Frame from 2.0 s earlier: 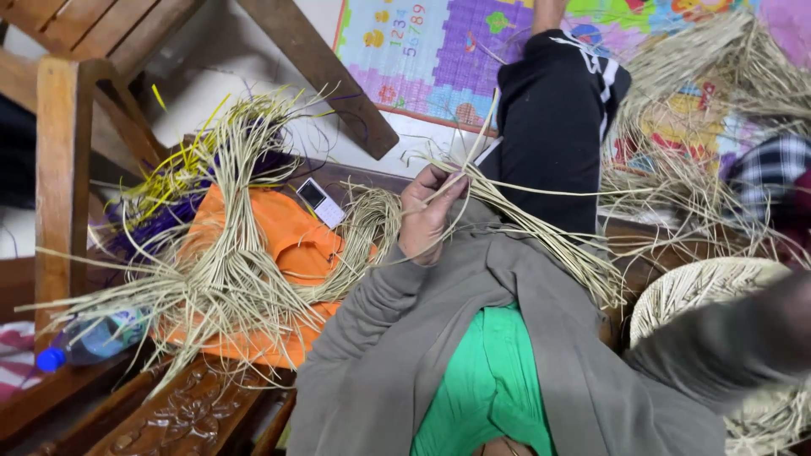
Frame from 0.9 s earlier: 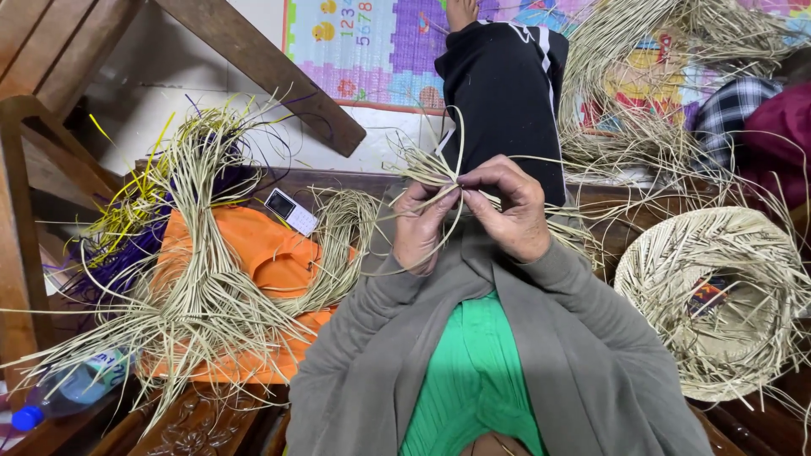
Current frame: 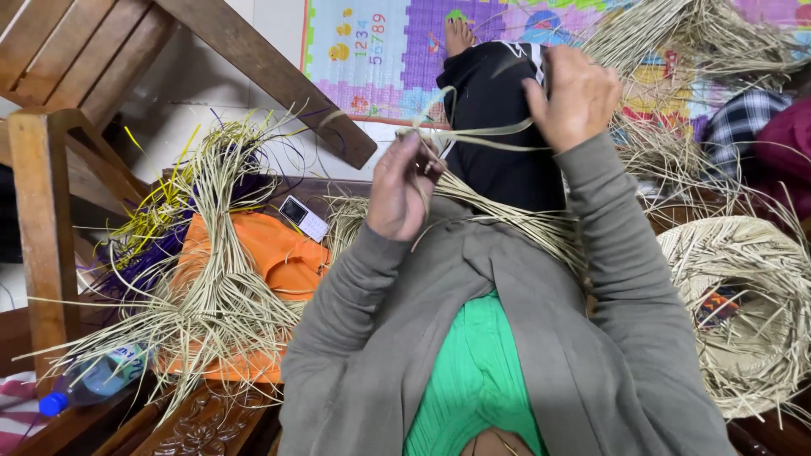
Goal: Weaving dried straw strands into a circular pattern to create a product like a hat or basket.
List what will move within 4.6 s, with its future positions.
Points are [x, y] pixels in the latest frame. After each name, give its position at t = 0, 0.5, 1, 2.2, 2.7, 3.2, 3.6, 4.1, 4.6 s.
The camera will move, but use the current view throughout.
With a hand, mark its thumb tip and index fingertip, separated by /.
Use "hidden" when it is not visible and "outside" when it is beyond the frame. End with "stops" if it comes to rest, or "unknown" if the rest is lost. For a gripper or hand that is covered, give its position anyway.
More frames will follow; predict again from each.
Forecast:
small knotted bunch of straw strands: [424, 133] hidden hidden [601, 176] [599, 186] stops
right hand: [530, 77]/[549, 62] [487, 194]/[498, 162] [484, 219]/[485, 211] [595, 188]/[603, 183] [601, 193]/[601, 197] [599, 188]/[596, 194] [589, 186]/[594, 192] [598, 184]/[602, 189] [595, 185]/[599, 187]

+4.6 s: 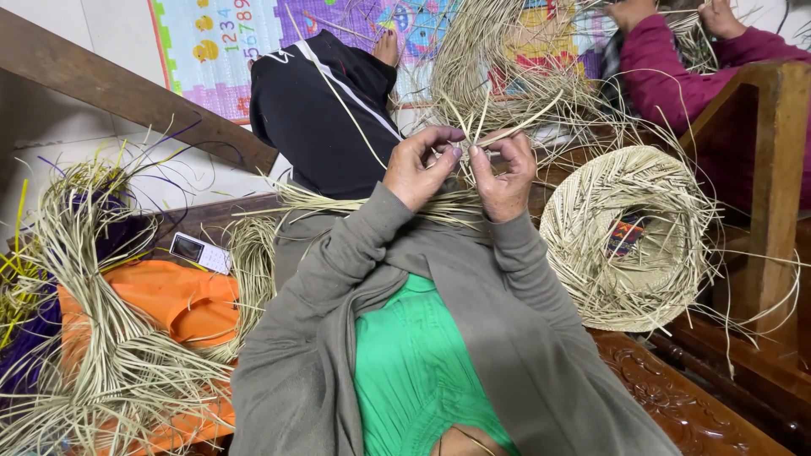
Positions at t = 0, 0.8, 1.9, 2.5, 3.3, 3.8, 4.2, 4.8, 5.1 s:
small knotted bunch of straw strands: [473, 144] [519, 97] [709, 125] [712, 102] [706, 105] [709, 125] [704, 110] [705, 108] [697, 107]
single dried straw strand: hidden hidden hidden hidden [407, 135] [368, 172] [325, 84] [264, 20] [270, 20]
left hand: [458, 154]/[461, 138] [529, 132]/[531, 123] [367, 172]/[360, 170] [373, 180]/[368, 175] [372, 150]/[374, 151] [350, 158]/[352, 159] [301, 81]/[311, 71] [252, 38]/[244, 27] [260, 63]/[249, 48]
right hand: [472, 147]/[477, 149] [501, 104]/[503, 101] [761, 128]/[762, 91] [724, 112]/[721, 97] [712, 114]/[709, 91] [753, 136]/[750, 110] [734, 125]/[732, 96] [712, 116]/[713, 104] [702, 114]/[697, 99]

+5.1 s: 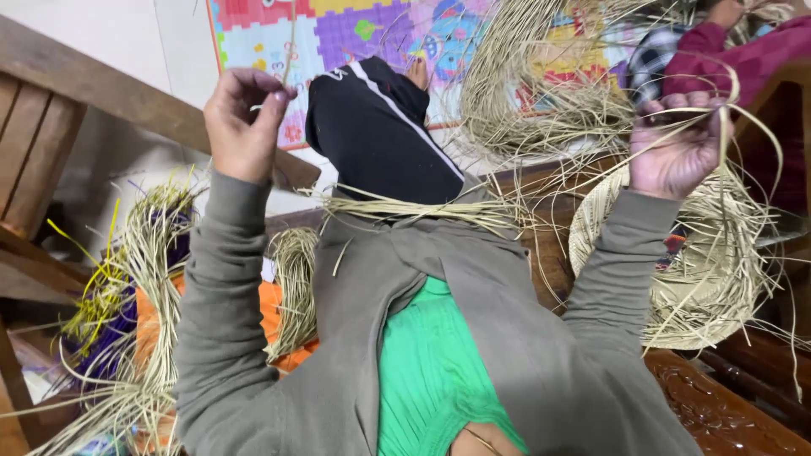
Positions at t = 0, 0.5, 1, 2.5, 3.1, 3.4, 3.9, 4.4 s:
small knotted bunch of straw strands: [717, 110] [690, 108] [687, 109] [514, 90] [511, 95] [507, 96] [502, 100] outside
single dried straw strand: [288, 63] [289, 65] [301, 18] hidden hidden hidden hidden hidden
left hand: [281, 99]/[271, 87] [266, 90]/[271, 89] [271, 25]/[274, 35] [512, 104]/[502, 88] [498, 113]/[501, 96] [497, 108]/[487, 80] [493, 110]/[486, 81] [481, 101]/[479, 86]
right hand: [723, 116]/[716, 102] [699, 108]/[693, 106] [691, 110]/[685, 110] [514, 95]/[521, 95] [509, 96]/[515, 97] [503, 100]/[512, 100] [500, 102]/[507, 104] outside

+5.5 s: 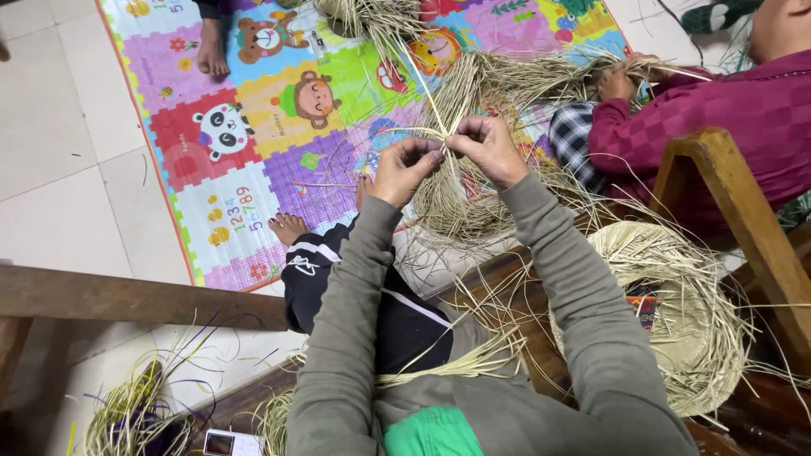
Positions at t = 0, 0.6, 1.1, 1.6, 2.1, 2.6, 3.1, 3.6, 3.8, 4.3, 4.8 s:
small knotted bunch of straw strands: [446, 139] [443, 126] [432, 132] [429, 135] [429, 139] [431, 141] [428, 146] [424, 154] stops
left hand: [440, 155]/[439, 148] [444, 130]/[437, 125] [424, 130]/[425, 128] [425, 131]/[421, 125] [426, 136]/[424, 135] [438, 158]/[430, 129] [449, 169]/[438, 130] [442, 162]/[438, 140] [440, 159]/[437, 142] [437, 159]/[435, 146] [438, 161]/[435, 150]
right hand: [447, 141]/[454, 141] [442, 123]/[447, 128] [435, 137]/[439, 141] [428, 151]/[429, 151] [426, 155]/[427, 153] [428, 145]/[436, 146] [430, 146]/[434, 145] [432, 155]/[431, 152] [443, 146]/[433, 153] [444, 170]/[444, 169] [446, 167]/[449, 165]

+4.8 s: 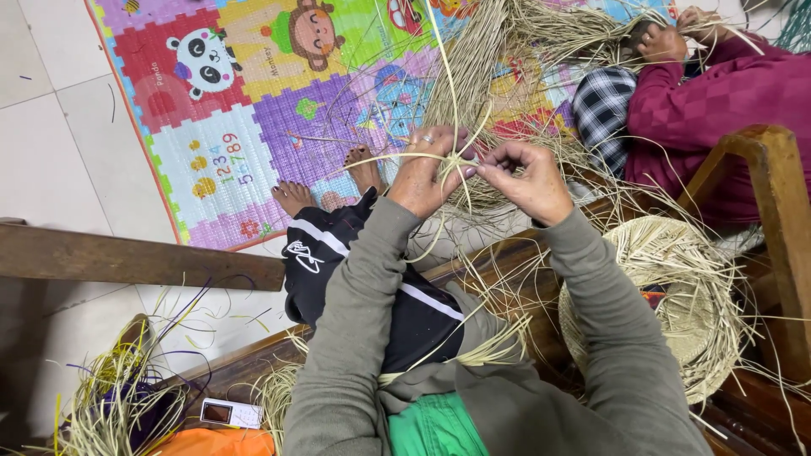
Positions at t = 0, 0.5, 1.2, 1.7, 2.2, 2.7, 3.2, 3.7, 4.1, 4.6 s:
small knotted bunch of straw strands: [455, 160] [457, 164] [455, 162] [456, 179] [494, 152] [530, 126] [457, 162] [455, 173] [456, 174] [459, 168]
left hand: [475, 168]/[471, 153] [475, 170]/[475, 155] [468, 162]/[463, 162] [464, 182]/[461, 182] [486, 182]/[478, 175] [474, 171]/[476, 167] [449, 167]/[449, 169] [445, 174]/[442, 179] [446, 173]/[446, 178] [451, 172]/[456, 173]
right hand: [480, 171]/[483, 167] [483, 177]/[490, 179] [448, 205]/[450, 138] [427, 201]/[427, 187] [572, 81]/[547, 125] [647, 27]/[611, 76] [479, 169]/[454, 155] [460, 170]/[463, 168] [465, 169]/[466, 169] [452, 197]/[444, 140]

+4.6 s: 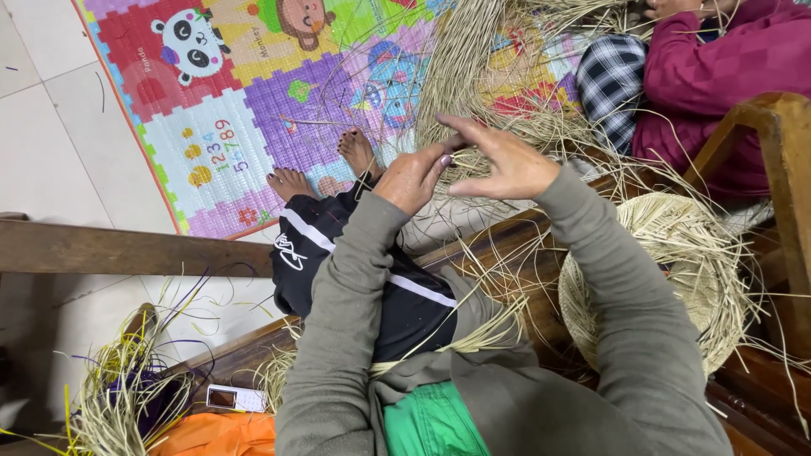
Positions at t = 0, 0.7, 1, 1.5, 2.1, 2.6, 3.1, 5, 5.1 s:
small knotted bunch of straw strands: [456, 152] [479, 151] [484, 147] [488, 148] [519, 119] [549, 126] [559, 170] [349, 342] [361, 333]
left hand: [448, 157]/[453, 158] [453, 168]/[461, 150] [469, 182]/[465, 124] [459, 168]/[456, 156] [449, 151]/[440, 150] [454, 153]/[426, 147] [427, 143]/[414, 154] unknown
right hand: [449, 184]/[440, 122] [486, 142]/[505, 155] [490, 143]/[509, 148] [523, 133]/[543, 153] [599, 50]/[600, 85] [703, 58]/[711, 112] [732, 168]/[750, 202] [394, 353]/[379, 350] [432, 314]/[448, 314]

